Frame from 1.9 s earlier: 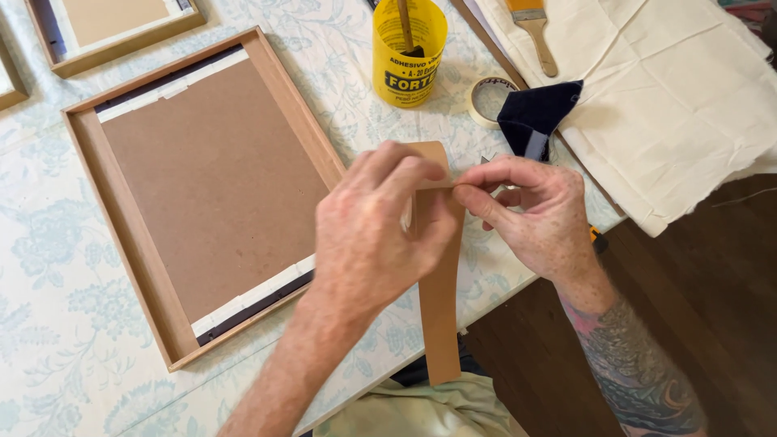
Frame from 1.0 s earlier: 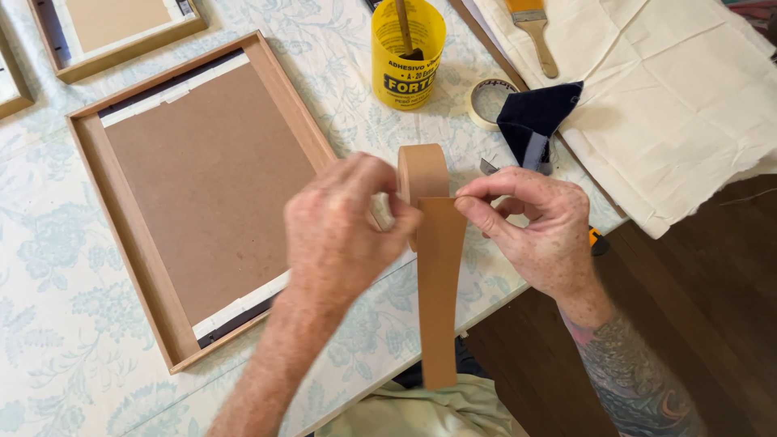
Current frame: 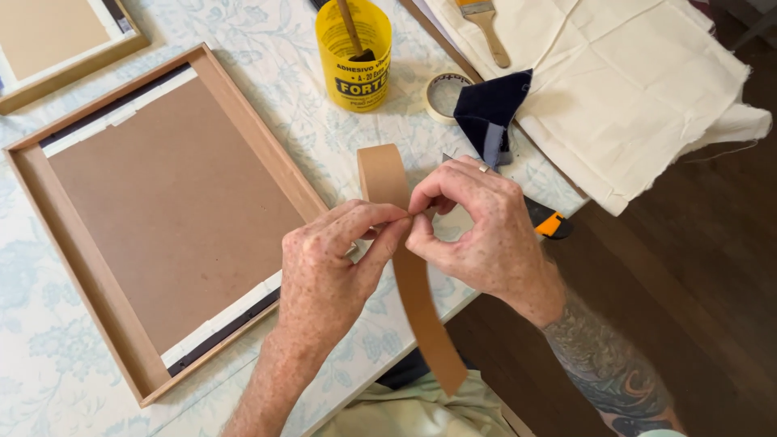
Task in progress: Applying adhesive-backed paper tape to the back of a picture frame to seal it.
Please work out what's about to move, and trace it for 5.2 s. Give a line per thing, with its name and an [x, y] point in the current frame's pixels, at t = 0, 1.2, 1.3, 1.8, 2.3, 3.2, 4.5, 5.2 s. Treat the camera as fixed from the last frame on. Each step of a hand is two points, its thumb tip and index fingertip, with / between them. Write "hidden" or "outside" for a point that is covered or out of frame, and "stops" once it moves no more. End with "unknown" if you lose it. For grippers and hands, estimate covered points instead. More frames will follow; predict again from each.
brown paper tape strip: [420, 310] [402, 285] [402, 285] [403, 284] [407, 279] [397, 285] [385, 233] [280, 363]
roll of brown paper tape: [382, 177] [382, 177] [382, 177] [382, 177] [382, 177] [382, 177] [382, 177] [365, 160]
black and orange utility knife: [537, 215] [517, 213] [513, 218] [508, 238] [467, 171] [486, 169] [493, 191] [493, 193]
left hand: [408, 224]/[402, 222] [374, 200]/[377, 182] [374, 200]/[376, 183] [367, 200]/[370, 188] [405, 208]/[400, 188] [416, 210]/[392, 222] [387, 134]/[378, 144] [184, 371]/[166, 389]
right hand: [424, 211]/[421, 213] [525, 225]/[499, 194] [522, 230]/[496, 201] [518, 253]/[491, 221] [482, 181]/[451, 144] [501, 177]/[469, 140] [488, 202]/[481, 170] [382, 151]/[364, 114]

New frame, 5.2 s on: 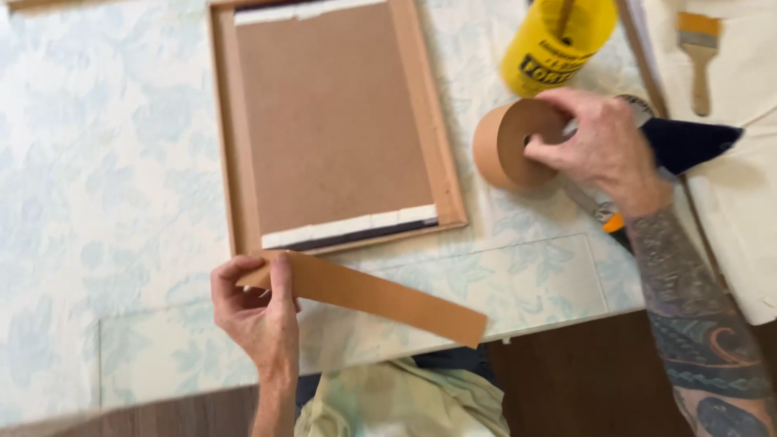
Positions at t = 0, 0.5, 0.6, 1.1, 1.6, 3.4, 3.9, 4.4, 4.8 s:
brown paper tape strip: [364, 294] [345, 307] [363, 299] [363, 299] [363, 299] [363, 299] [354, 312] [345, 322] [342, 326]
foam brush with wooden handle: [566, 18] [566, 18] [566, 18] [566, 18] [566, 10] hidden [482, 280] [453, 303] [284, 335]
left hand: [282, 259]/[262, 267] [298, 296]/[264, 275] [356, 252]/[354, 242] [428, 191]/[434, 189] [577, 379]/[578, 378] [507, 123]/[495, 63] [264, 359]/[259, 342] [252, 351]/[251, 341] [249, 348]/[248, 342]
right hand: [534, 145]/[533, 102] [525, 138]/[542, 106] [530, 133]/[534, 112] [583, 120]/[581, 113] [569, 9]/[582, 10] unknown

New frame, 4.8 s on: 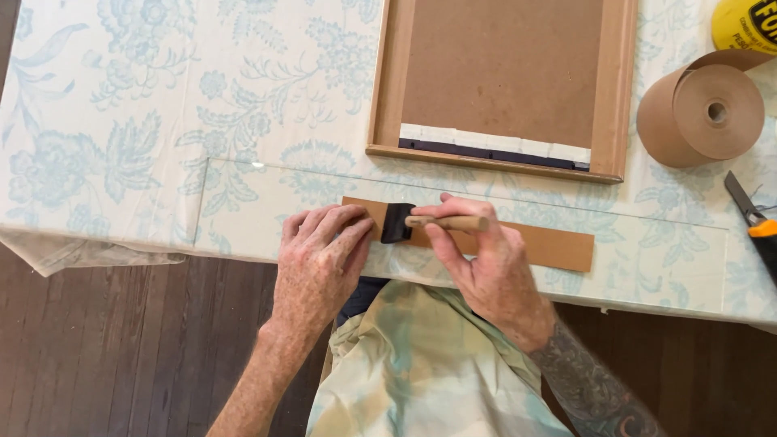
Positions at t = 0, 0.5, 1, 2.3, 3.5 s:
brown paper tape strip: [467, 238] [450, 230] [466, 235] [463, 236] [458, 238]
foam brush with wooden handle: [427, 223] [505, 238] [666, 270] [681, 270] [402, 208]
left hand: [369, 228]/[371, 221] [372, 229]/[376, 222] [370, 227]/[377, 222] [361, 230]/[370, 222] [527, 294]/[493, 251]
right hand: [431, 232]/[439, 208] [517, 243]/[525, 229] [691, 274]/[706, 262] [720, 269]/[732, 265] [368, 225]/[374, 207]

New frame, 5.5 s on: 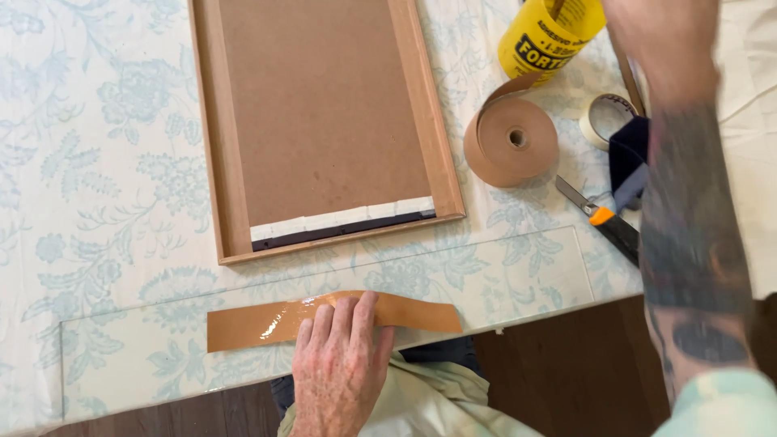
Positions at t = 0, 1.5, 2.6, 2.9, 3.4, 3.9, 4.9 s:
brown paper tape strip: [330, 311] [366, 293] [360, 222] [359, 222] stops
left hand: [383, 320]/[371, 296] [255, 339]/[216, 293] [239, 237]/[239, 198] [237, 237]/[238, 199] [236, 238]/[236, 200] stops

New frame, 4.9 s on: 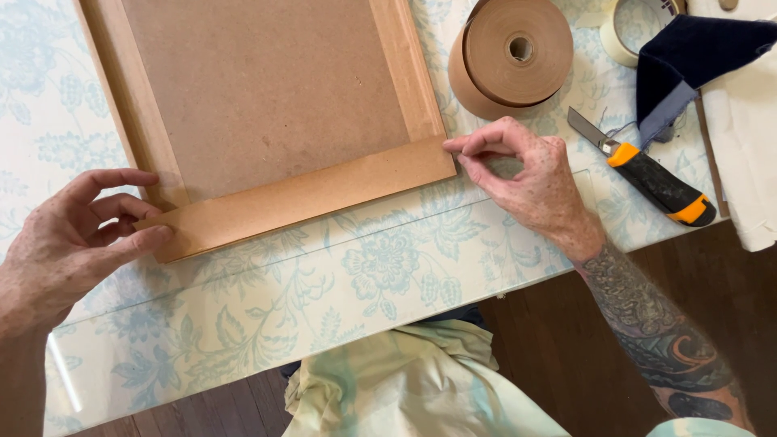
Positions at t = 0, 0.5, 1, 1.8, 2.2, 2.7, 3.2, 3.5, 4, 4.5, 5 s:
brown paper tape strip: [303, 197] [303, 197] [304, 197] [304, 197] [317, 193] [327, 188] [316, 196] stops
left hand: [164, 235]/[158, 182] [162, 236]/[156, 182] [163, 235]/[157, 181] [164, 237]/[155, 182] [165, 238]/[159, 187] [153, 241]/[146, 194] [158, 252]/[150, 196] [158, 254]/[154, 201] [152, 253]/[143, 232] [208, 280]/[183, 251] [200, 289]/[171, 252]
right hand: [461, 160]/[463, 150] [450, 168]/[478, 151] [452, 167]/[483, 150] [452, 162]/[473, 144] [456, 161]/[477, 142] [483, 150]/[500, 134] [471, 160]/[492, 142] [463, 162]/[484, 147] [459, 162]/[479, 150] [456, 165]/[474, 158] [459, 164]/[480, 158]

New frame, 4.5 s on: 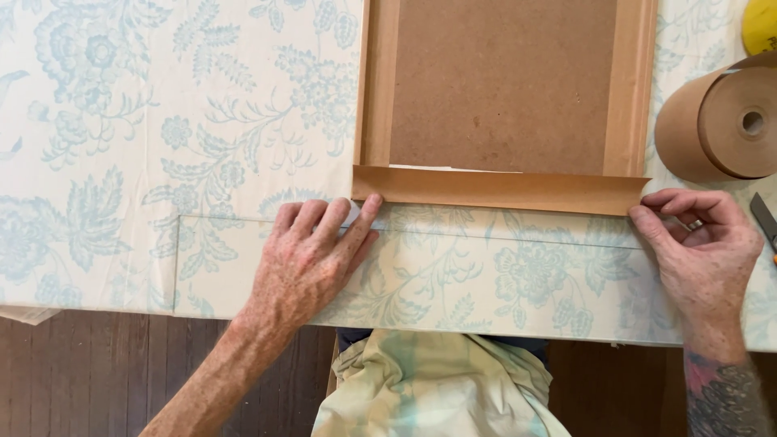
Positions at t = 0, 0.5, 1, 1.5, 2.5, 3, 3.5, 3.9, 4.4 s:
roll of brown paper tape: [724, 125] [724, 125] [724, 125] [724, 125] [724, 125] [724, 125] [724, 125] [737, 109] [750, 93]
left hand: [375, 230]/[374, 196] [365, 235]/[363, 194] [431, 276]/[404, 210] [446, 264]/[426, 200] [374, 246]/[369, 200] [377, 235]/[358, 183] [346, 169]/[313, 96] [335, 170]/[299, 107] [371, 86]/[330, 26]
right hand: [634, 209]/[663, 210] [635, 209]/[667, 211] [613, 218]/[625, 220] [464, 253]/[453, 225] [624, 256]/[630, 234] [628, 258]/[636, 222] [749, 157]/outside [723, 162]/outside [679, 96]/[675, 77]

